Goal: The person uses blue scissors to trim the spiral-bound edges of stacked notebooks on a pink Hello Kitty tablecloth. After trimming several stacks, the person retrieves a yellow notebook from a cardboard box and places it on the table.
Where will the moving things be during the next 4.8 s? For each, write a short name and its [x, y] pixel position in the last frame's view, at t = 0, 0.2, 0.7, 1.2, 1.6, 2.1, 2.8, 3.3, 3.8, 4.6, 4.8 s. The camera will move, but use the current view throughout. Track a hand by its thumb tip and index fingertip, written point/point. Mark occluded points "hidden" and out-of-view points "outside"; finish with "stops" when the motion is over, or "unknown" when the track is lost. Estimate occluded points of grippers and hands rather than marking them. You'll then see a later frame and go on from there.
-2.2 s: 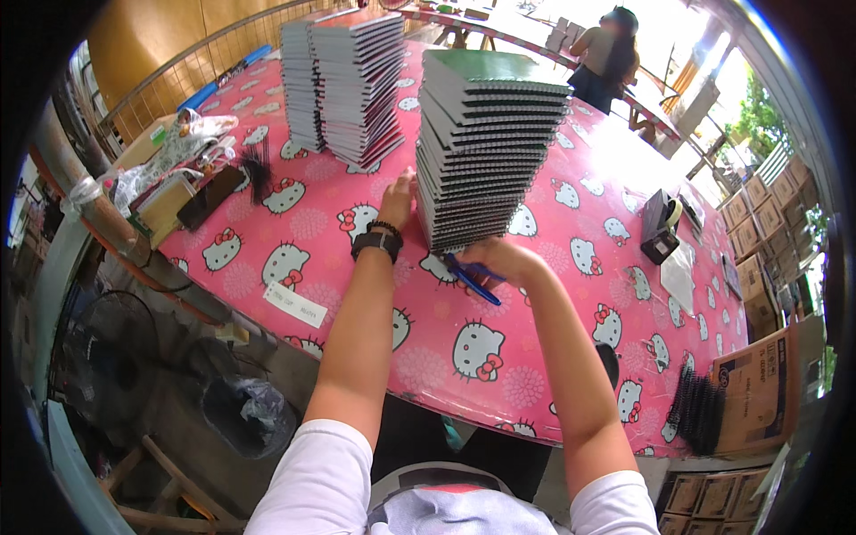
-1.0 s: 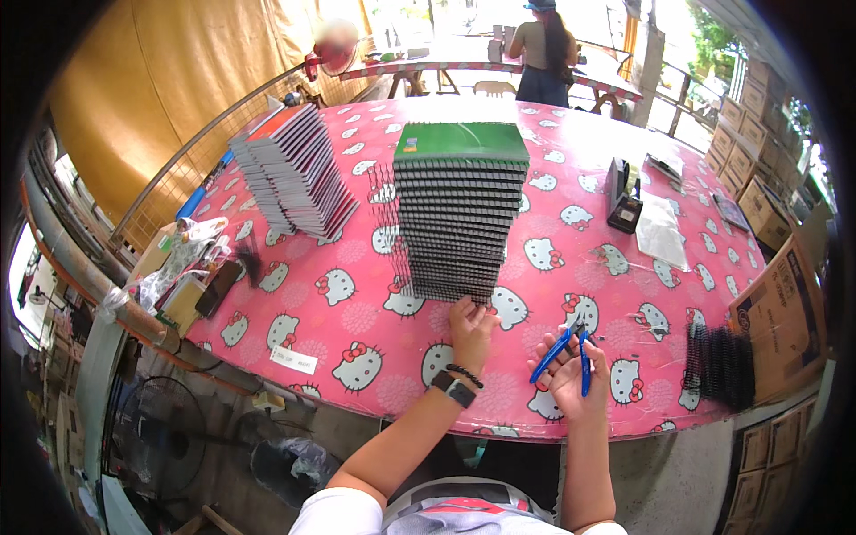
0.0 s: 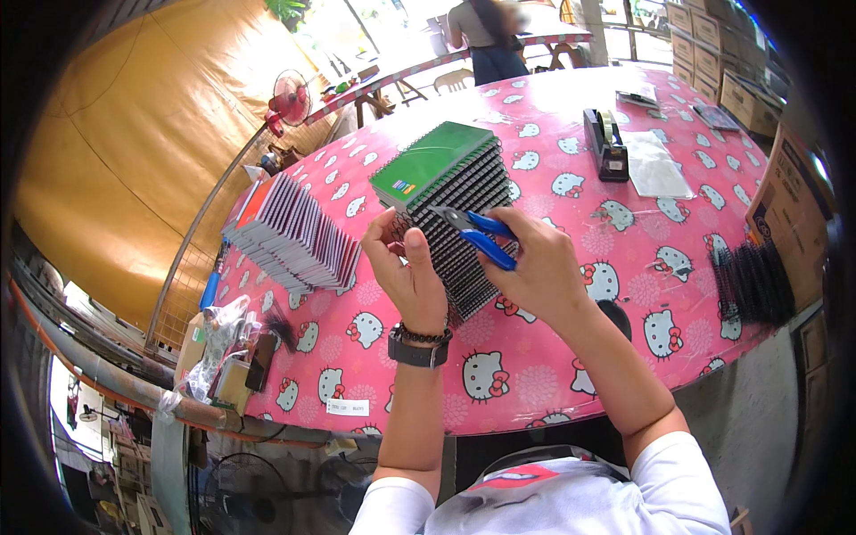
blue-handled cutters: [473, 231] [467, 227] [467, 235] [464, 244] [460, 246] [470, 250] [473, 256] [485, 260] [474, 267] [469, 275] [475, 275]
handful of black spiral clippings: hidden hidden hidden hidden hidden hidden hidden [393, 236] [420, 269] [408, 265] [414, 260]
left hand: [407, 230]/[390, 213] [401, 219]/[401, 214] [403, 219]/[406, 228] [402, 216]/[405, 233] [401, 215]/[404, 232] [398, 215]/[403, 232] [393, 215]/[402, 244] [352, 217]/[386, 236] [403, 275]/[417, 255] [410, 254]/[417, 260] [404, 251]/[415, 259]
right hand: [493, 261]/[498, 215] [490, 251]/[491, 203] [486, 259]/[497, 234] [488, 270]/[498, 244] [485, 271]/[491, 237] [493, 272]/[499, 228] [492, 269]/[502, 246] [498, 280]/[502, 250] [492, 286]/[498, 248] [491, 299]/[496, 270] [493, 293]/[503, 267]

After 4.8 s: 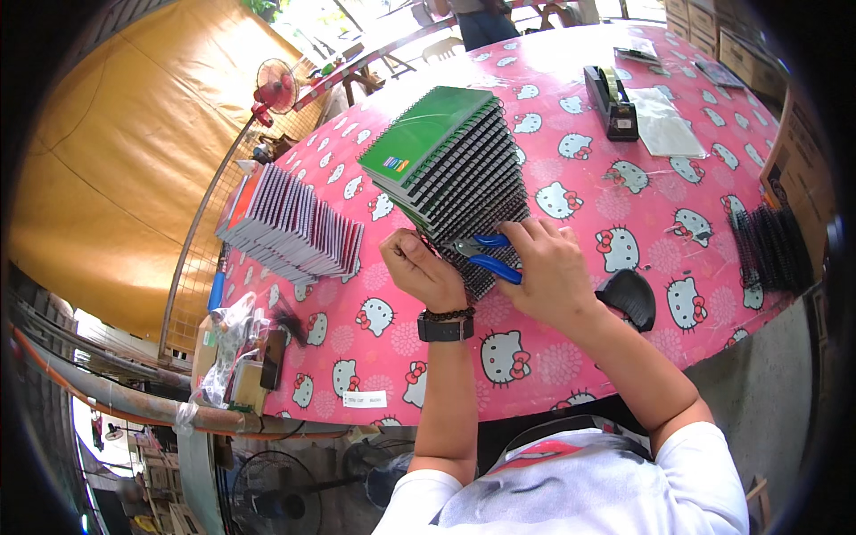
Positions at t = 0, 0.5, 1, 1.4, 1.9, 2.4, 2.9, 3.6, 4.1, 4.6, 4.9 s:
blue-handled cutters: [483, 253] [484, 260] [493, 262] [488, 270] [484, 270] [494, 269] [487, 274] [494, 272] [496, 277] stops
handful of black spiral clippings: [413, 243] [413, 244] [414, 245] [418, 247] [442, 279] [430, 268] stops
left hand: [401, 236]/[415, 242] [400, 236]/[414, 241] [399, 237]/[413, 240] [392, 238]/[409, 240] [419, 278]/[426, 258] [428, 259]/[430, 250] [426, 259]/[427, 254] [419, 259]/[425, 256] stops
right hand: [503, 272]/[512, 243] [505, 279]/[509, 247] [508, 279]/[517, 255] [506, 289]/[515, 265] [504, 289]/[509, 254] [510, 288]/[516, 251] [508, 295]/[512, 264] [510, 290]/[517, 257] [515, 294]/[515, 259] [514, 297]/[519, 275] [509, 298]/[517, 277]

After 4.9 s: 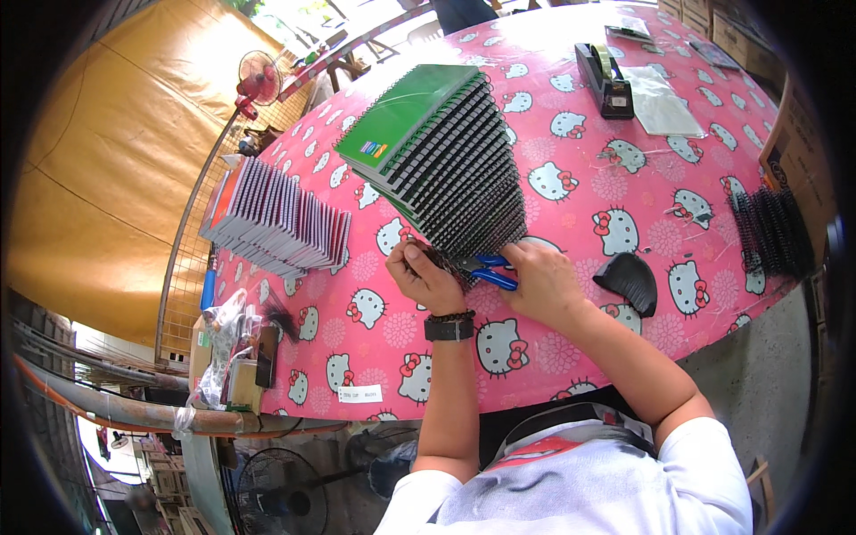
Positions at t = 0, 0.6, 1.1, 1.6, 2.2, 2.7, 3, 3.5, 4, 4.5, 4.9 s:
blue-handled cutters: [488, 270] [491, 273] [499, 271] [502, 275] [503, 278] [509, 276] [547, 248] [556, 235] [562, 219] [541, 265] [515, 273]
handful of black spiral clippings: [421, 255] [423, 257] [427, 260] [426, 264] [427, 263] [424, 267] [396, 292] [322, 383] hidden hidden hidden
left hand: [404, 248]/[414, 245] [404, 247]/[413, 245] [402, 254]/[413, 249] [400, 256]/[414, 255] [398, 256]/[414, 255] [385, 261]/[405, 256] [378, 284]/[378, 272] [306, 389]/[298, 383] [366, 515]/[371, 507] [355, 436]/[350, 429] [474, 279]/[459, 266]
right hand: [504, 285]/[512, 263] [506, 288]/[516, 270] [514, 289]/[516, 258] [514, 292]/[517, 264] [517, 296]/[519, 271] [521, 289]/[522, 265] [536, 265]/[536, 247] [545, 253]/[541, 239] [549, 244]/[545, 226] [537, 276]/[533, 254] [526, 290]/[522, 255]

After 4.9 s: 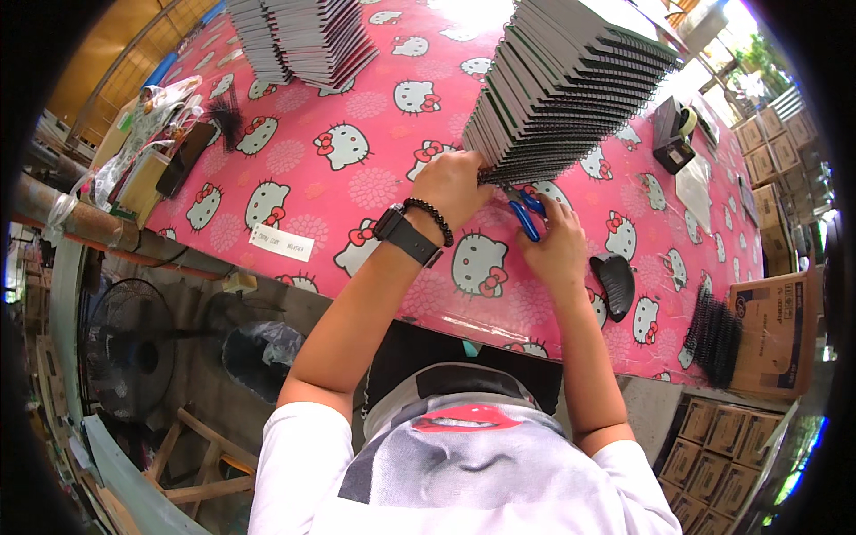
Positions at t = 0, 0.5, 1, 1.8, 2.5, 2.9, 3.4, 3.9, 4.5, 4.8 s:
small bunch of black spiral clippings: hidden hidden [481, 177] [470, 177] [464, 179] [457, 176] [459, 179] [464, 184] [463, 188] [454, 182]
left hand: [487, 185]/[477, 164] [486, 182]/[480, 167] [488, 185]/[479, 172] [482, 184]/[474, 173] [478, 186]/[469, 174] [470, 179]/[465, 177] [471, 186]/[463, 178] [471, 193]/[462, 182] [472, 195]/[462, 181] [453, 189]/[446, 175]

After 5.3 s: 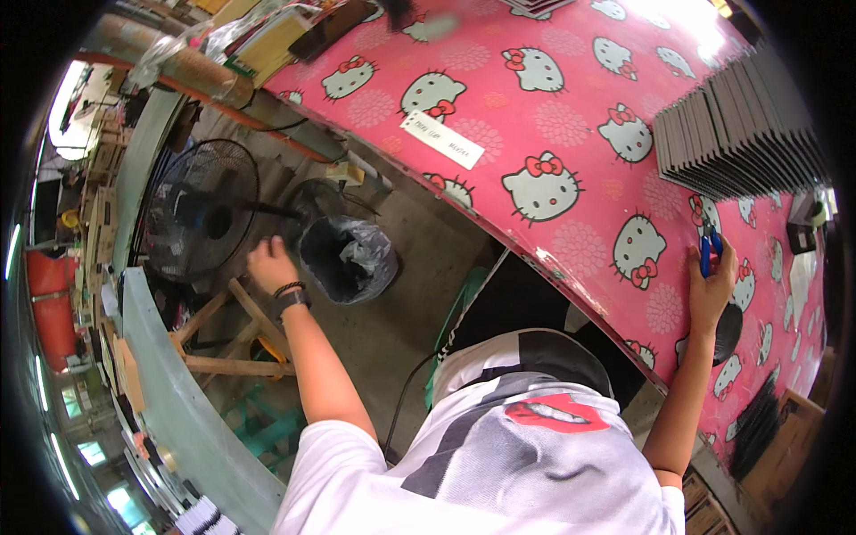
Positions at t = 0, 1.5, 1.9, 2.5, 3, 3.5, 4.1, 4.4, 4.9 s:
blue-handled cutters: [708, 246] hidden [819, 221] [818, 210] [810, 216] [808, 205] [801, 208] [776, 215] [731, 244]
right hand: [697, 247]/[717, 235] [791, 194]/[796, 167] [772, 190]/[806, 180] [770, 184]/[810, 175] [784, 195]/[775, 163] [768, 195]/[791, 177] [758, 197]/[794, 183] [761, 196]/[737, 176] [655, 251]/[671, 224]

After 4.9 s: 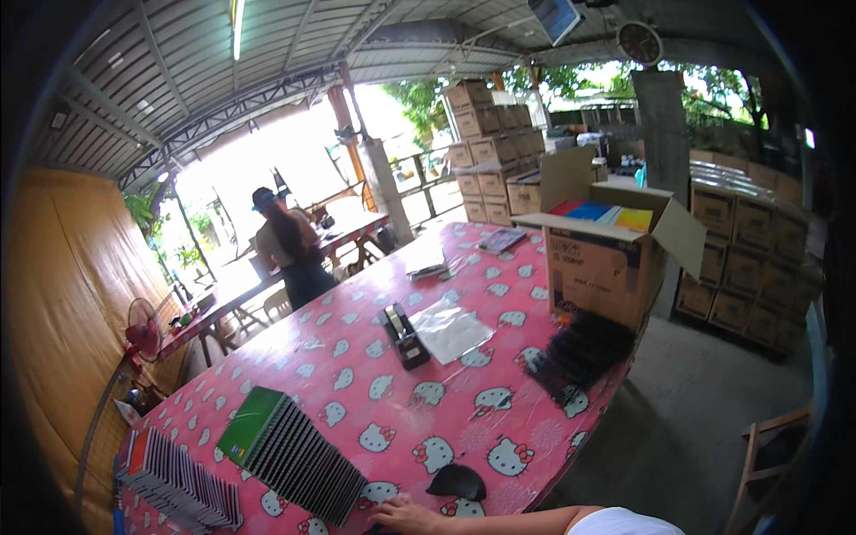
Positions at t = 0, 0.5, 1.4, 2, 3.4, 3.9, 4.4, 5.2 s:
blue-handled cutters: [356, 515] [389, 523] [389, 523] [389, 523] [323, 510] [312, 503] [309, 498] [317, 503]
left hand: outside outside outside outside [285, 431]/[251, 386] stops
right hand: outside/[367, 528] outside outside outside/[338, 510] [339, 521]/[318, 494] [329, 514]/[310, 491] [329, 513]/[311, 483] [329, 512]/[314, 493]

